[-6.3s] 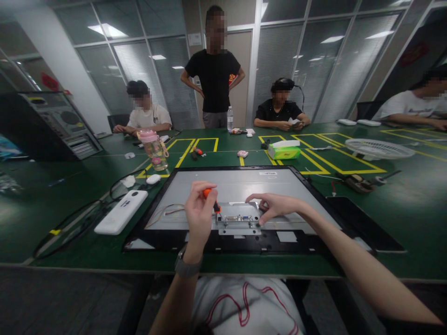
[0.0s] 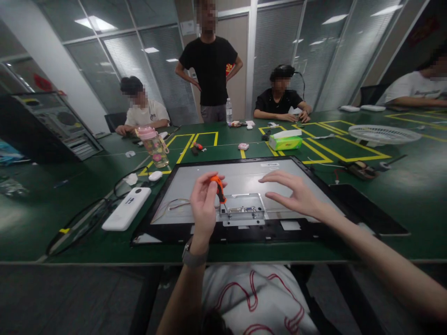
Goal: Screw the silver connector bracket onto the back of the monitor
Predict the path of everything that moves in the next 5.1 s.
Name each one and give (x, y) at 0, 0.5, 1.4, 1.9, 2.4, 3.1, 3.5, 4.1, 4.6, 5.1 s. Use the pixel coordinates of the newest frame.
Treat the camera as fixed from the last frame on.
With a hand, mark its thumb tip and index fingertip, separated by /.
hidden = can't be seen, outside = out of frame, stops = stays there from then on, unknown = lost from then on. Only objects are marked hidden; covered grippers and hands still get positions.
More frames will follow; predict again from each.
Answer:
left hand: (214, 183)/(217, 176) (216, 184)/(218, 179) (206, 182)/(215, 174) (215, 184)/(216, 181) (209, 182)/(214, 175) (205, 181)/(217, 177) (213, 183)/(219, 182) (212, 182)/(220, 180) (221, 183)/(220, 178) (211, 181)/(217, 177)
right hand: (266, 194)/(259, 184) (262, 216)/(250, 194) stops

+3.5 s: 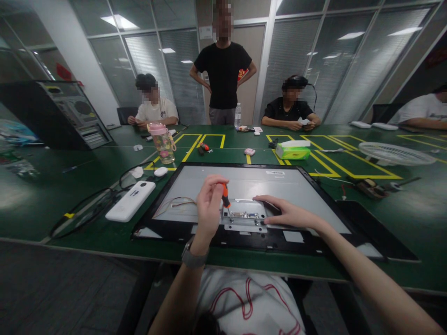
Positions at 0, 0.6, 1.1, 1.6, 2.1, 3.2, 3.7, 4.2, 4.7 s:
left hand: (220, 184)/(226, 183) (220, 182)/(227, 182) (228, 185)/(227, 180) (218, 182)/(224, 178) (221, 183)/(223, 179) (218, 184)/(223, 177) (217, 184)/(221, 180) (218, 184)/(220, 176) (213, 183)/(218, 177)

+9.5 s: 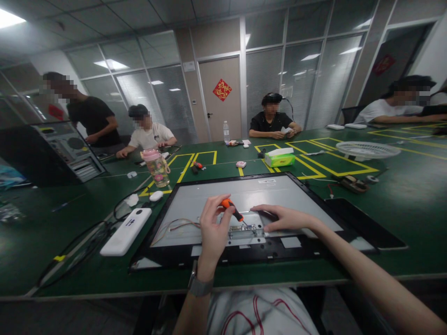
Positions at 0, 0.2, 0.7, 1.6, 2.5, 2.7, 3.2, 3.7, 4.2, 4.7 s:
orange and black screwdriver: (236, 214) (238, 214) (240, 214) (239, 215) (231, 214) (232, 214) (239, 213) (238, 214) (247, 208) (257, 206)
left hand: (231, 206)/(231, 198) (233, 207)/(233, 198) (234, 208)/(235, 199) (235, 209)/(235, 199) (226, 206)/(225, 196) (227, 207)/(227, 197) (238, 208)/(238, 197) (235, 208)/(236, 197) (246, 204)/(252, 194) (266, 201)/(264, 192)
right hand: (264, 232)/(251, 210) (264, 232)/(250, 210) (265, 234)/(250, 210) (266, 235)/(251, 210) (261, 233)/(257, 238) (259, 234)/(254, 237) (258, 232)/(259, 233) (258, 232)/(259, 233) (257, 233)/(253, 219) (262, 236)/(247, 213)

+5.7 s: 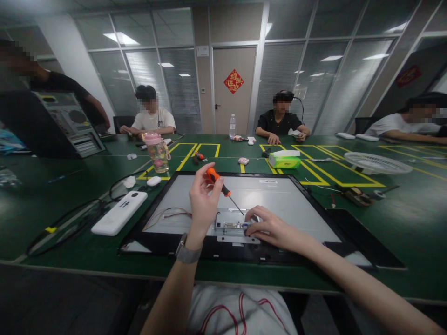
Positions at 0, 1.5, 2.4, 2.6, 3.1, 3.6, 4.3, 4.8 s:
orange and black screwdriver: (223, 188) (223, 189) (245, 204) (245, 204) (248, 205) (247, 206) stops
left hand: (222, 178)/(215, 166) (221, 178)/(214, 165) (250, 201)/(250, 186) (250, 202)/(250, 186) (250, 203)/(255, 188) (246, 190)/(257, 186) (242, 189)/(253, 187) (246, 192)/(250, 190)
right hand: (253, 233)/(248, 238) (253, 233)/(250, 237) (253, 232)/(252, 237) (254, 232)/(253, 237) (253, 233)/(255, 224) (257, 235)/(251, 212) stops

